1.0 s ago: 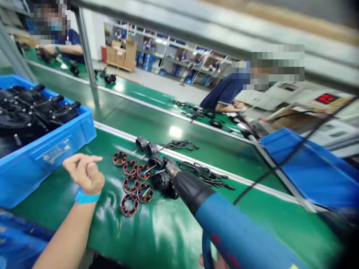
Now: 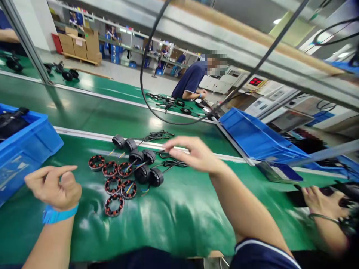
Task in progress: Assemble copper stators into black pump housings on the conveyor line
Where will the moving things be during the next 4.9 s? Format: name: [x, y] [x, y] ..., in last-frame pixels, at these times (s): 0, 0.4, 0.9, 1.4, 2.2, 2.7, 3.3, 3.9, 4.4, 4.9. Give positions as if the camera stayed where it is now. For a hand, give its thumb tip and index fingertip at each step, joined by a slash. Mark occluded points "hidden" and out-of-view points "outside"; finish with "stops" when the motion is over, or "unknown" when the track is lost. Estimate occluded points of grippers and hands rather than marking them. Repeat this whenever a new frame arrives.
copper-wound stator ring: [128, 189] [128, 189] [128, 189] [128, 189] [128, 189] [128, 189] [150, 203] [154, 202] stops
black ribbed end cap with cable: [156, 177] [156, 177] [175, 213] [191, 209] [191, 209] [183, 209] [176, 248] stops
black ribbed end cap with cable: [142, 174] [142, 174] [155, 185] [151, 182] [148, 181] [148, 176] stops
left hand: [70, 176]/[76, 167] [137, 202]/[134, 198] [138, 200]/[140, 200] [125, 207]/[124, 200] [125, 209]/[120, 196] [126, 206]/[124, 194] [149, 214]/[151, 212] [68, 163]/[53, 153] outside outside
right hand: [172, 146]/[163, 143] [170, 184]/[167, 184] [194, 217]/[193, 219] [214, 190]/[209, 180] [203, 182]/[199, 178] [178, 214]/[171, 194] [161, 218]/[157, 211] [159, 213]/[157, 201] [159, 211]/[156, 194] [157, 211]/[153, 193]

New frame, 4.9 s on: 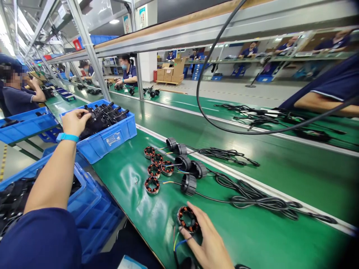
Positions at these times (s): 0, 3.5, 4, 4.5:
copper-wound stator ring: [188, 220] outside outside [210, 231]
black ribbed end cap with cable: [188, 265] outside outside outside
black pump housing: hidden [220, 257] [240, 247] [204, 225]
left hand: [94, 114]/[90, 113] [201, 204]/[203, 218] outside [195, 245]/[191, 210]
right hand: [186, 226]/[188, 204] outside/[258, 259] [218, 257]/[321, 255] [189, 237]/[238, 211]

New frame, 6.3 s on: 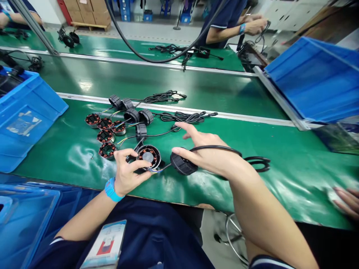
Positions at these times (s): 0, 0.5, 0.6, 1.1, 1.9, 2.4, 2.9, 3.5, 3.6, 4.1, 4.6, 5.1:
black ribbed end cap with cable: [183, 161] [172, 134] [170, 133] [162, 141] [163, 152] [151, 150] [145, 156] [151, 156] [150, 156] [150, 154] [313, 139] outside
black pump housing: [148, 159] [147, 159] [147, 159] [146, 160] [147, 158] [143, 162] [146, 165] [156, 161] [157, 161] [154, 161] [264, 146] [316, 140]
left hand: [152, 167]/[147, 164] [151, 168]/[147, 160] [151, 169]/[147, 162] [140, 166]/[143, 159] [146, 168]/[152, 158] [147, 169]/[149, 164] [142, 166]/[135, 126] [157, 165]/[165, 140] [157, 165]/[166, 139] [160, 167]/[160, 126] [160, 173]/[161, 149] [157, 165]/[159, 148]
right hand: [172, 152]/[172, 127] [172, 148]/[169, 120] [170, 147]/[166, 118] [168, 153]/[151, 130] [162, 157]/[161, 145] [156, 163]/[148, 136] [142, 174]/[143, 142] [173, 176]/[182, 151] [179, 169]/[187, 144] [160, 155]/[161, 152] [281, 145]/[277, 152] [334, 140]/[327, 147]

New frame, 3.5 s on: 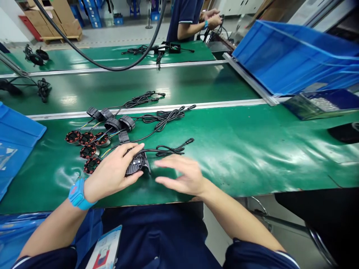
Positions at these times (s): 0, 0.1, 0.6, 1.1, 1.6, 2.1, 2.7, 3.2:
black ribbed end cap with cable: [135, 163] [135, 163] [133, 161] [265, 120] [316, 103] [303, 104] [286, 114] [286, 114]
black pump housing: [141, 167] [142, 166] [139, 167] [236, 130] [281, 115] [275, 116] [272, 122] [272, 122]
left hand: [141, 170]/[144, 145] [141, 171]/[144, 144] [143, 172]/[134, 134] [147, 177]/[144, 154] [145, 169]/[144, 153] [144, 169]/[142, 153] [143, 171]/[144, 157] [102, 167]/[93, 164]
right hand: [156, 179]/[157, 154] [164, 169]/[166, 144] [140, 161]/[144, 156] [252, 126]/[251, 133] [297, 111]/[293, 119] [295, 114]/[319, 130] [288, 115]/[344, 129] [150, 145]/[144, 132]

